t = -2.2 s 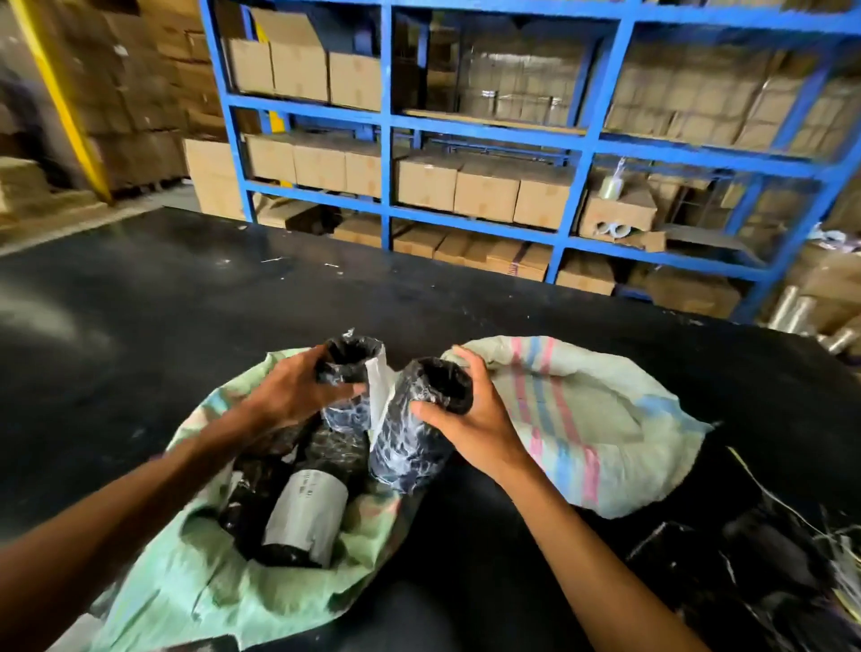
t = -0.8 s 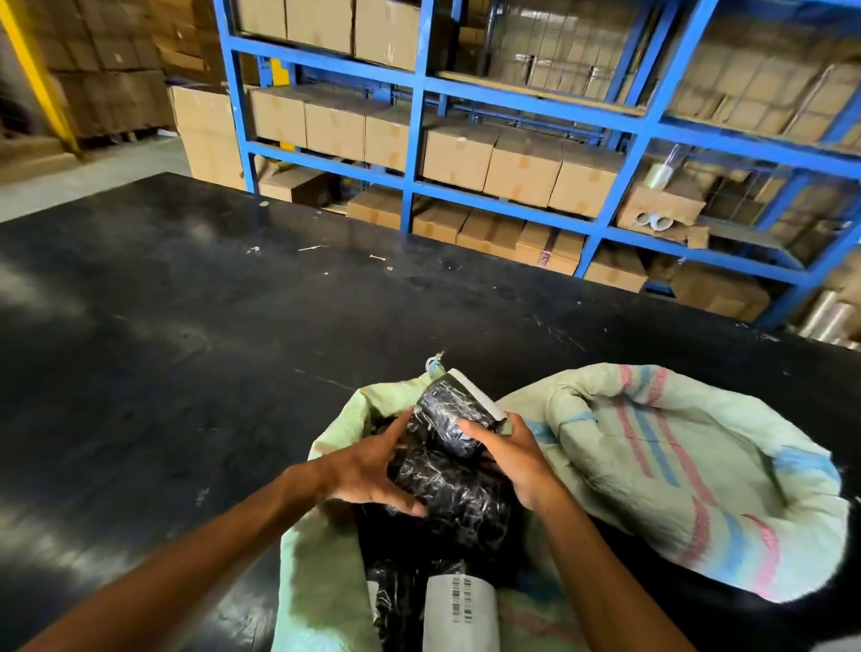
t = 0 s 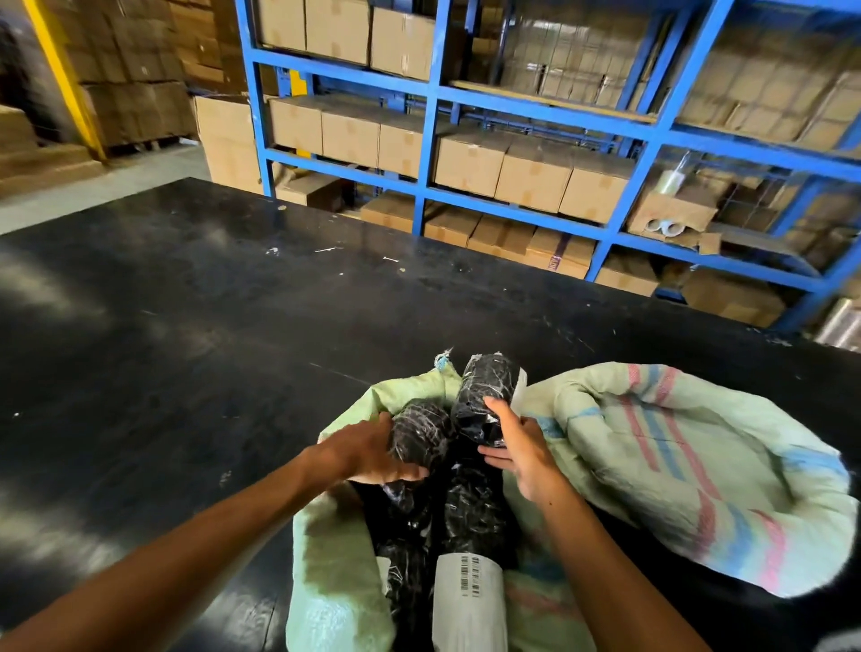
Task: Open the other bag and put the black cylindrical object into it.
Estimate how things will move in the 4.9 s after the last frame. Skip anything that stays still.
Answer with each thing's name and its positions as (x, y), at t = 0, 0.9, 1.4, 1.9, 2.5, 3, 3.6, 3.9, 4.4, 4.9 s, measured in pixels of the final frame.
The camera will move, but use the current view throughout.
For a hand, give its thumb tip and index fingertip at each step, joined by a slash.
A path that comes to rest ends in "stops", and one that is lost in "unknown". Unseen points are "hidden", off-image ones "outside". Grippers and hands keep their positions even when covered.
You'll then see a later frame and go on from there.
green woven sack: (350, 565) (350, 565) (350, 565) (350, 565) (350, 565) (350, 565) (350, 565) (350, 565) (350, 565) (491, 541)
short black wrapped cylinder with white label: (487, 397) (426, 402) (434, 399) (454, 402) stops
long black wrapped cylinder: (417, 450) (402, 475) (417, 482) stops
short black wrapped cylinder: hidden hidden hidden hidden outside outside (519, 412) (503, 396) (544, 388) (590, 371)
long black wrapped cylinder: hidden hidden hidden outside outside outside (502, 501) (486, 509) (510, 482) (510, 482)
left hand: (431, 471)/(389, 415) (426, 473)/(397, 403) (478, 454)/(455, 380) (855, 643)/(810, 552) outside (698, 520)/(659, 462) (480, 395)/(441, 373) (488, 380)/(442, 370) (510, 361)/(477, 385) (473, 394)/(478, 381)
right hand: (485, 398)/(499, 416) (454, 436)/(430, 383) (534, 432)/(528, 408) outside outside (806, 552)/(788, 474) (477, 428)/(505, 418) (470, 440)/(488, 446) (542, 422)/(535, 415) (565, 377)/(534, 382)

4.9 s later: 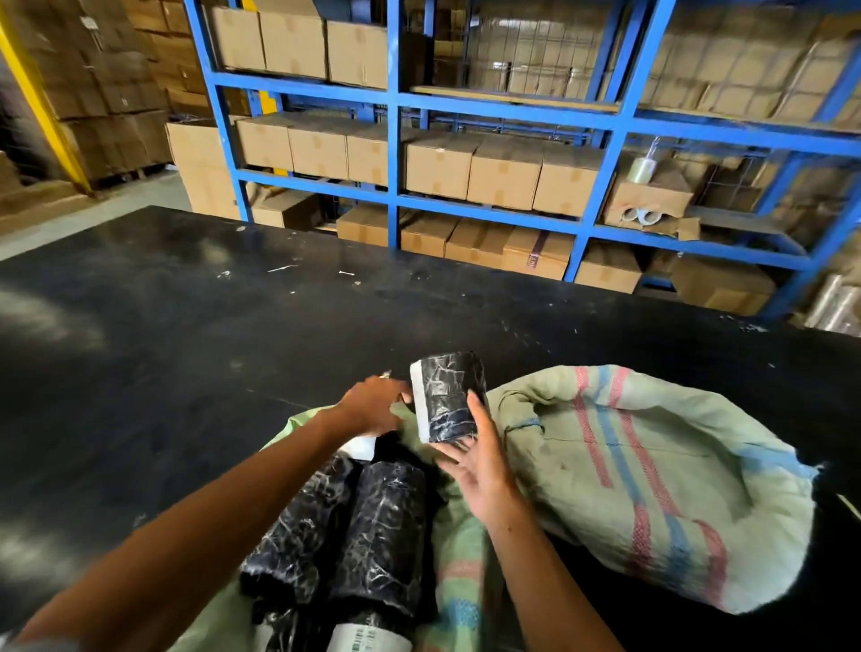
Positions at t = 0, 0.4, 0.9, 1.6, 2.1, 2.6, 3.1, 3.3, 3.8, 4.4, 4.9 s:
green woven sack: (437, 565) (445, 560) (450, 560) (396, 540) (375, 543) (374, 533) (370, 522) (382, 531) (382, 556) (410, 540) (410, 540)
short black wrapped cylinder: (448, 397) (430, 411) (421, 426) (421, 441) (445, 424) stops
left hand: (391, 416)/(400, 400) (393, 405)/(396, 397) (377, 385)/(396, 388) (414, 420)/(415, 392) (379, 406)/(384, 400) (278, 387)/(278, 379) (269, 390)/(256, 361) (300, 410)/(274, 397) (222, 442)/(215, 421) (451, 452)/(454, 441) outside
right hand: (460, 397)/(451, 399) (425, 411)/(437, 409) (409, 462)/(436, 399) (446, 423)/(475, 406) (454, 427)/(465, 434) (477, 410)/(495, 392) (490, 389)/(503, 377) (483, 399)/(504, 399) (516, 429)/(553, 415) (609, 470)/(620, 451) outside

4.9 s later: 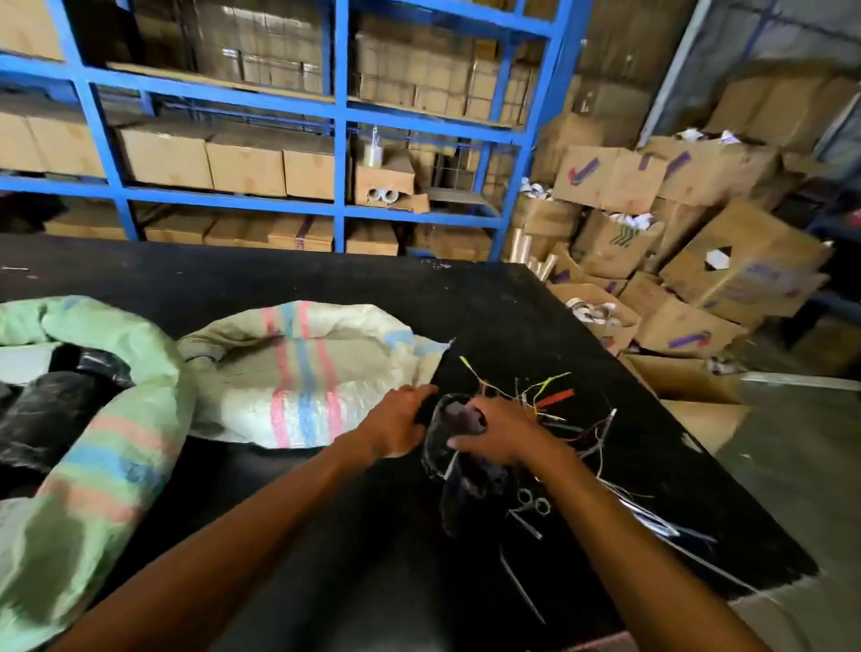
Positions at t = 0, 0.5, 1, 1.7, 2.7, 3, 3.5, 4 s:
green woven sack: (87, 450) (87, 450) (87, 450) (87, 450) (19, 505) outside outside outside
black wrapped cylinder with white label: (449, 430) (458, 411) outside outside outside stops
long black wrapped cylinder: (476, 487) (487, 470) (132, 397) outside outside outside outside outside
left hand: (428, 427)/(431, 386) (439, 443)/(427, 416) (54, 391)/(8, 420) outside outside outside outside outside
right hand: (446, 442)/(463, 408) (456, 479)/(469, 424) (153, 363)/(195, 305) outside outside outside outside (43, 340)/(44, 326)

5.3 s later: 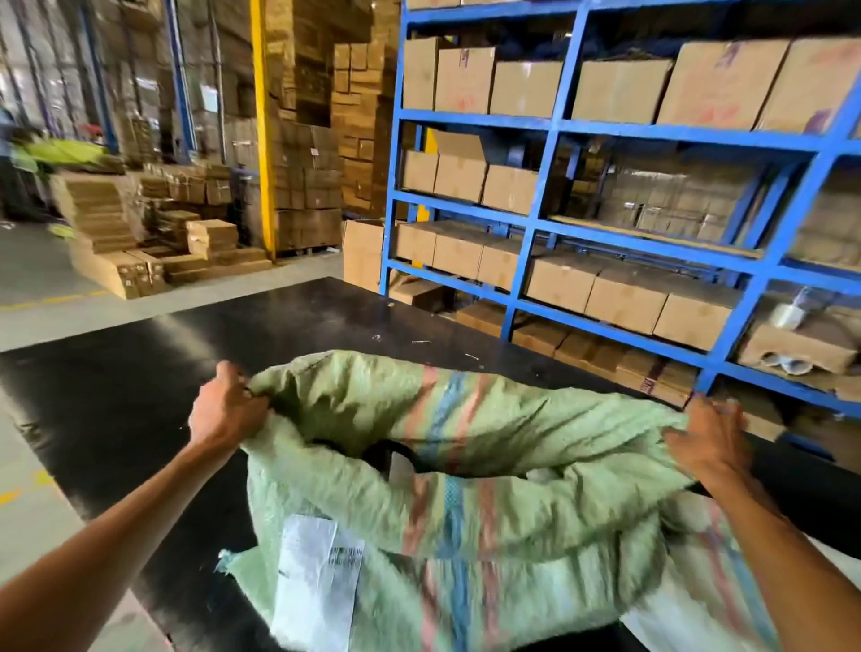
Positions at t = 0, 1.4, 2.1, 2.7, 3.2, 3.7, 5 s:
green woven sack: (451, 504) (558, 555) (560, 527) (515, 485) (589, 518) (569, 515) (582, 522)
left hand: (262, 398)/(242, 387) (310, 412)/(315, 417) (344, 388)/(327, 393) unknown
right hand: (669, 432)/(692, 417) (748, 449)/(745, 447) (753, 398)/(749, 403) (807, 422)/(796, 407) outside/(774, 455) (798, 426)/(752, 412) (780, 450)/(790, 420)

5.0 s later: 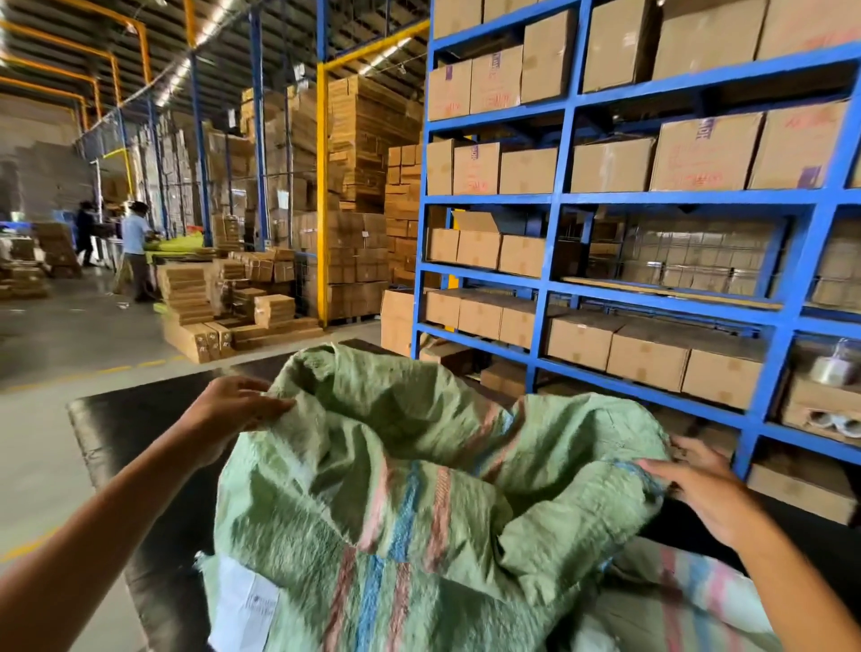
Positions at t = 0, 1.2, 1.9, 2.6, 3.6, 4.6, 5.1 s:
green woven sack: (424, 511) (419, 511) (416, 492) (420, 482) (403, 544) (436, 523) (443, 536)
left hand: (289, 403)/(285, 402) (223, 392)/(208, 385) (208, 341)/(190, 328) (281, 351)/(284, 336) (235, 395)/(229, 389) (243, 399)/(242, 403) (232, 390)/(223, 392)
right hand: (637, 469)/(652, 442) (688, 447)/(702, 459) (709, 431)/(739, 457) (663, 422)/(652, 416) (627, 593)/(643, 589) (728, 462)/(727, 480) (741, 488)/(740, 482)

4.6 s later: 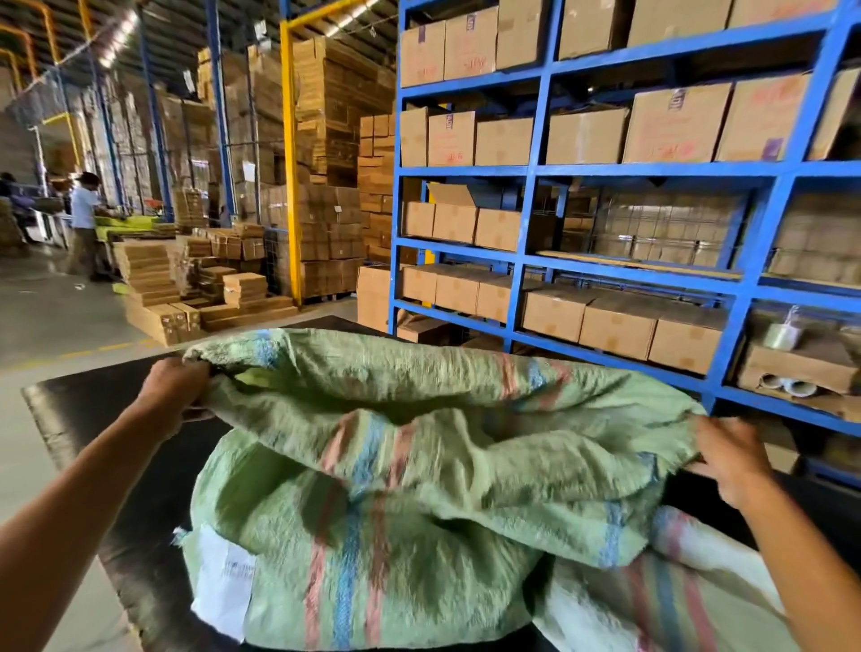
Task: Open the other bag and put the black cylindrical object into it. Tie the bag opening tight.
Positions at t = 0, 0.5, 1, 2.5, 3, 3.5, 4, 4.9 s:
green woven sack: (417, 484) (423, 496) (425, 491) (432, 485) (431, 489) (432, 441) (401, 338) (380, 273)
left hand: (215, 371)/(214, 375) (203, 363)/(194, 366) (251, 356)/(246, 351) (244, 367)/(236, 362) unknown
right hand: (691, 416)/(689, 433) (702, 439)/(701, 433) (666, 450)/(665, 433) (680, 408)/(673, 402) (694, 423)/(679, 425) (743, 332)/(732, 328) (536, 183)/(531, 174) (364, 103)/(373, 110)

